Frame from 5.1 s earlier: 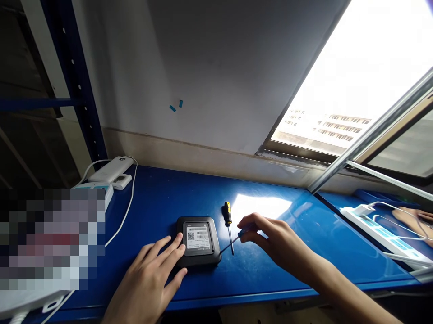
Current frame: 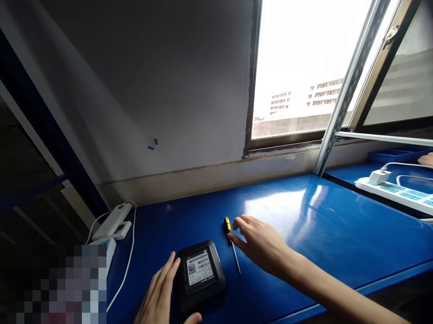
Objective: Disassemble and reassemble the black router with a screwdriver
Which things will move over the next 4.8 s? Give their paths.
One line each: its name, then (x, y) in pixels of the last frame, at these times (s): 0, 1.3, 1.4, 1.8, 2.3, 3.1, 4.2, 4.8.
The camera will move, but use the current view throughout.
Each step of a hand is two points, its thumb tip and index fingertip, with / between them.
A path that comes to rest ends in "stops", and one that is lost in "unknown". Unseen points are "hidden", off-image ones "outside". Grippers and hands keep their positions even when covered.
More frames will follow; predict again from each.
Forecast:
black router cover with label and metal plate: hidden (204, 272) (205, 272) (206, 272) (201, 270) (183, 264) (199, 220) (201, 224)
router body with green circuit board: hidden hidden hidden hidden hidden (205, 266) (200, 282) (152, 297)
right hand: (230, 234)/(234, 232) (200, 230)/(199, 232) unknown

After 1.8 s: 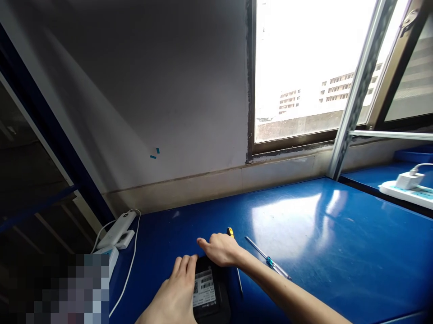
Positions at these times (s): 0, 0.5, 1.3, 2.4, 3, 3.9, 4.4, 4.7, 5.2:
black router cover with label and metal plate: (205, 289) (200, 287) (179, 280) (199, 231) (200, 235) (208, 239) (193, 227) (187, 233) (190, 237)
router body with green circuit board: hidden hidden (200, 284) (195, 302) (147, 314) (153, 307) stops
left hand: outside/(196, 256) (197, 320)/(201, 257) outside/(174, 249) outside/(184, 256) outside/(144, 266) (204, 261)/(215, 217) (202, 247)/(194, 205) (190, 247)/(181, 213) (189, 253)/(184, 220)
right hand: (197, 236)/(209, 256) (196, 245)/(201, 249) outside/(179, 250) (205, 251)/(210, 211) (205, 257)/(207, 211) (206, 268)/(205, 209) (202, 260)/(208, 205) (203, 251)/(205, 208) (206, 239)/(206, 213)

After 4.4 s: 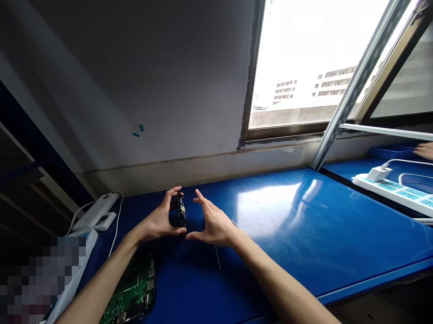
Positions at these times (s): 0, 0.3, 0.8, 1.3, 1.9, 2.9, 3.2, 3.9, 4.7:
black router cover with label and metal plate: (179, 210) (172, 216) (176, 219) (170, 209) (178, 240) (200, 272) stops
yellow and black screwdriver: (217, 255) (217, 255) (217, 255) (217, 255) (216, 248) (206, 212) (200, 214) (196, 219) (194, 222)
left hand: (187, 229)/(181, 188) (175, 229)/(167, 196) (174, 234)/(170, 203) (171, 216)/(162, 201) (174, 258)/(157, 216) (207, 291)/(184, 250) (206, 290)/(183, 252) stops
right hand: (187, 241)/(196, 189) (188, 233)/(193, 192) (192, 221)/(193, 196) (197, 214)/(198, 202) (206, 219)/(206, 211) (203, 197)/(202, 186) (201, 202)/(199, 190) (199, 206)/(197, 195) (199, 207)/(196, 197)

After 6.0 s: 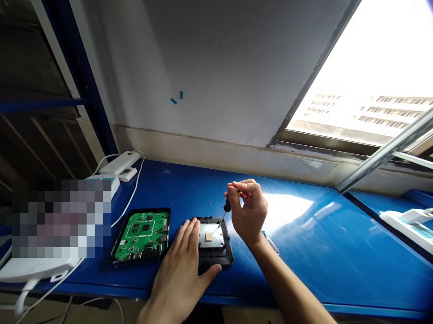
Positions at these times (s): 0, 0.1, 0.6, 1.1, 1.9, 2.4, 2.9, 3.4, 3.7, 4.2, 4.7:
right hand: (231, 188)/(233, 188) (231, 188)/(233, 189) (233, 186)/(234, 187) (238, 187)/(231, 185) (238, 190)/(228, 187) (234, 187)/(228, 182) stops

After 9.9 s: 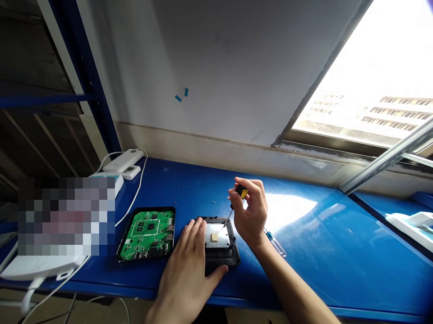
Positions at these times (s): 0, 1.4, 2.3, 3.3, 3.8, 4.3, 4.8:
yellow and black screwdriver: (234, 204) (232, 202) (237, 195) (234, 195) (236, 191) (242, 190) (241, 191)
right hand: (235, 191)/(235, 179) (234, 192)/(234, 180) (241, 188)/(243, 176) (237, 186)/(240, 177) (242, 180)/(245, 173) (251, 179)/(254, 172) (250, 176)/(253, 171)

